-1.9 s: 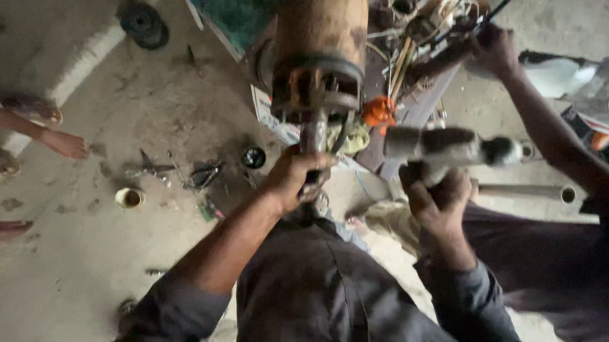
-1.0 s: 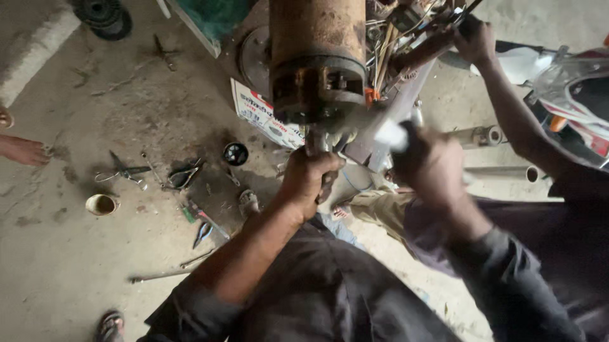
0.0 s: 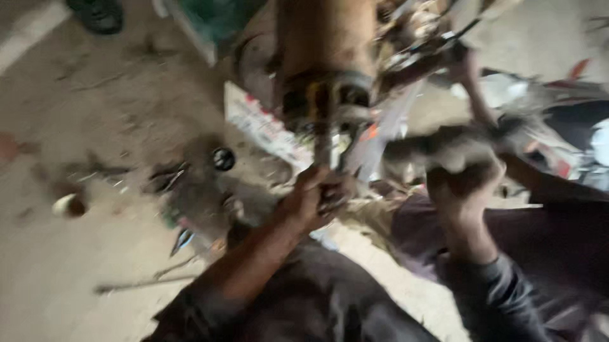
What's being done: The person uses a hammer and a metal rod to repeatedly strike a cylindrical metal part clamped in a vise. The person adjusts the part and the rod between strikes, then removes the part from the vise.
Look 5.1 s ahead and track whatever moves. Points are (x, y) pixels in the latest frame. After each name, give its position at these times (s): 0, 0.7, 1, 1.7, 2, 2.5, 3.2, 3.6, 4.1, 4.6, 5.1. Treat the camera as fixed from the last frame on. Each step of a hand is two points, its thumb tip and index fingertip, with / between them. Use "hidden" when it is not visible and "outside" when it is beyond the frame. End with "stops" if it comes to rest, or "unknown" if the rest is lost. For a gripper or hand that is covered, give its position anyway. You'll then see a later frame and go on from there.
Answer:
ball-peen hammer with steel handle: (455, 152) (541, 163) (534, 174) (399, 146) (556, 164) (568, 185) (435, 168) (418, 170) (417, 170) (397, 174) (430, 177)
left hand: (341, 173)/(339, 179) (343, 178)/(344, 182) (338, 182)/(337, 187) (325, 177)/(347, 184) (358, 186)/(346, 196) (351, 197)/(356, 189) (365, 200)/(364, 202) (351, 203)/(359, 197) (342, 207)/(353, 204) (354, 213)/(357, 204) (351, 226)/(356, 213)
right hand: (416, 161)/(429, 145) (413, 154)/(424, 139) (450, 165)/(462, 150) (430, 165)/(434, 151) (463, 154)/(476, 152) (468, 164)/(506, 147) (423, 175)/(448, 145) (432, 170)/(444, 146) (418, 179)/(439, 159) (402, 183)/(427, 165) (413, 186)/(439, 163)

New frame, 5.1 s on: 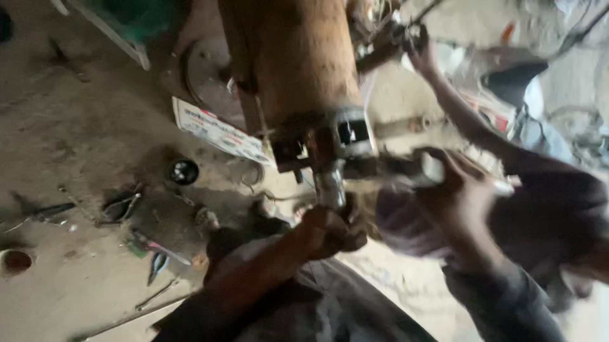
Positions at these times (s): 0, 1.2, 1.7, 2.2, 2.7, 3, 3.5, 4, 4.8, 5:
ball-peen hammer with steel handle: (414, 169) (548, 192) (540, 189) (456, 197) (373, 177) (387, 155) (392, 138) (375, 163) hidden hidden
rusty cylindrical pump motor with shaft: (300, 71) (300, 71) (300, 71) (297, 61) (298, 66) (288, 67) (300, 66) (322, 63) stops
left hand: (344, 231)/(347, 216) (345, 228)/(349, 214) (355, 225)/(347, 221) (337, 250)/(343, 234) (310, 244)/(300, 203) (273, 205)/(262, 179) (262, 206)/(253, 178) (281, 199)/(283, 189) (173, 254)/(174, 261) (150, 225)/(146, 229)
right hand: (400, 180)/(420, 152) (449, 185)/(467, 161) (426, 193)/(435, 185) (419, 209)/(424, 209) (342, 202)/(352, 196) (336, 164)/(345, 155) (324, 147)/(332, 134) (322, 155)/(320, 145) (352, 196)/(355, 191) (376, 208)/(375, 207)

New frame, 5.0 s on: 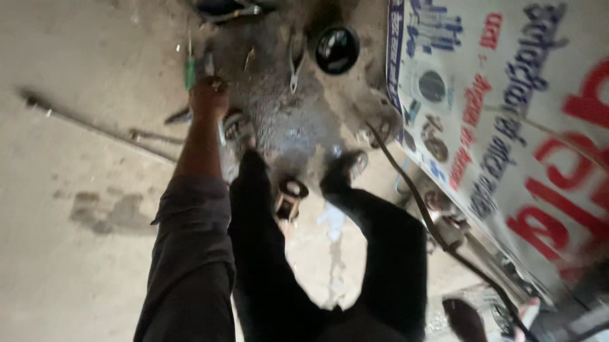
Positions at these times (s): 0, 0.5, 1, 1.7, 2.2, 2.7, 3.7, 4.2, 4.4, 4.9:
flat dark metal chisel rod: hidden (235, 32) (237, 46) (294, 184) (321, 240) (369, 219) (367, 237) (419, 269) (452, 296) outside

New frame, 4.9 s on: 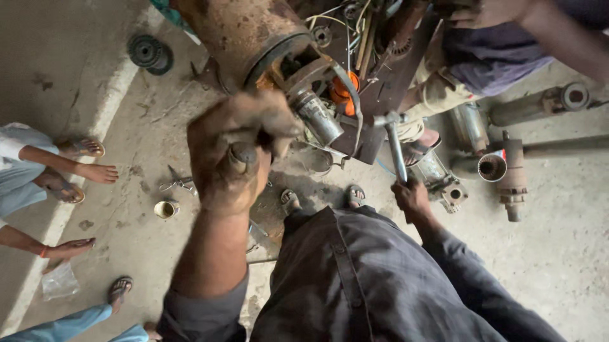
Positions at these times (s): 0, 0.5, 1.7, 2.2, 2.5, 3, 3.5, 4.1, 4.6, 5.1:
ball-peen hammer with steel handle: (397, 152) (445, 190) outside outside (548, 88) outside outside outside (568, 272) (487, 328)
flat dark metal chisel rod: (262, 138) (318, 83) (356, 68) (349, 67) (351, 66) (357, 63) (364, 67) (443, 93) (405, 120) (388, 146)
left hand: (242, 148)/(281, 135) (318, 89)/(328, 108) (382, 87)/(351, 90) (377, 80)/(339, 89) (382, 80)/(346, 88) (386, 82)/(359, 88) (397, 81)/(377, 90) (456, 145)/(428, 127) (425, 168)/(407, 155) (444, 183)/(428, 164)
right hand: (390, 179)/(393, 183) (423, 217)/(426, 222) (590, 147)/(608, 138) (585, 152)/outside (584, 145)/outside outside outside (579, 187)/outside (557, 261)/(600, 247) (483, 250)/(510, 253)

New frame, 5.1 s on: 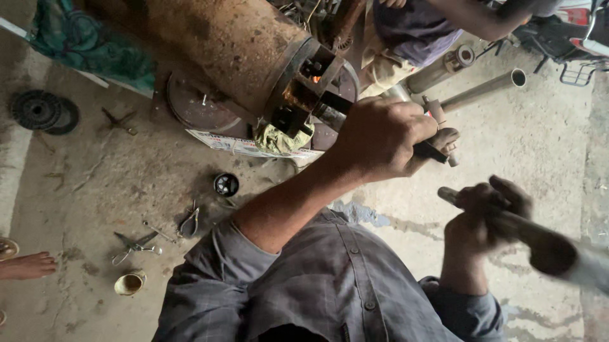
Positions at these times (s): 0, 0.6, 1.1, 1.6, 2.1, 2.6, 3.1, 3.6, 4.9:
ball-peen hammer with steel handle: (538, 242) (454, 191) (451, 183) (458, 234) (408, 231) (388, 229) (432, 253) (404, 241) (433, 168)
flat dark metal chisel rod: (385, 127) (368, 135) (355, 133) (343, 175) (335, 164) (325, 164) (327, 172) (328, 171) (343, 159)
left hand: (449, 142)/(426, 131) (415, 152)/(396, 144) (399, 148)/(389, 148) (395, 189)/(363, 198) (380, 195)/(362, 185) (371, 182)/(348, 183) (365, 189)/(341, 193) (363, 188)/(340, 187) (384, 187)/(374, 165)
right hand: (480, 189)/(499, 183) (433, 190)/(450, 182) (420, 181)/(432, 177) (432, 224)/(436, 203) (401, 217)/(402, 204) (373, 216)/(375, 205) (394, 234)/(402, 217) (387, 217)/(387, 209) (416, 173)/(404, 165)

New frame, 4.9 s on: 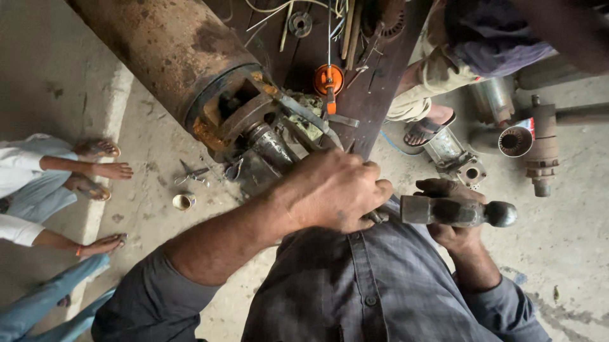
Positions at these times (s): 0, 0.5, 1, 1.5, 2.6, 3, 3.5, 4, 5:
ball-peen hammer with steel handle: (453, 209) (474, 249) (441, 235) (437, 228) (442, 236) (457, 226) (420, 205) (434, 168) (363, 272)
flat dark metal chisel rod: (333, 173) (315, 167) (313, 163) (311, 170) (316, 169) (315, 168) (317, 171) (324, 196) (308, 129)
left hand: (366, 217)/(366, 189) (356, 185)/(355, 177) (357, 170)/(346, 169) (351, 179)/(346, 180) (368, 181)/(360, 182) (368, 174)/(359, 173) (361, 175)/(355, 176) (396, 237)/(354, 228) (314, 171)/(340, 143)
right hand: (427, 208)/(423, 193) (436, 213)/(446, 204) (402, 198)/(407, 192) (394, 210)/(401, 201) (397, 208)/(407, 204) (405, 194)/(413, 186) (397, 209)/(400, 185) (413, 177)/(418, 164) (354, 259)/(363, 254)

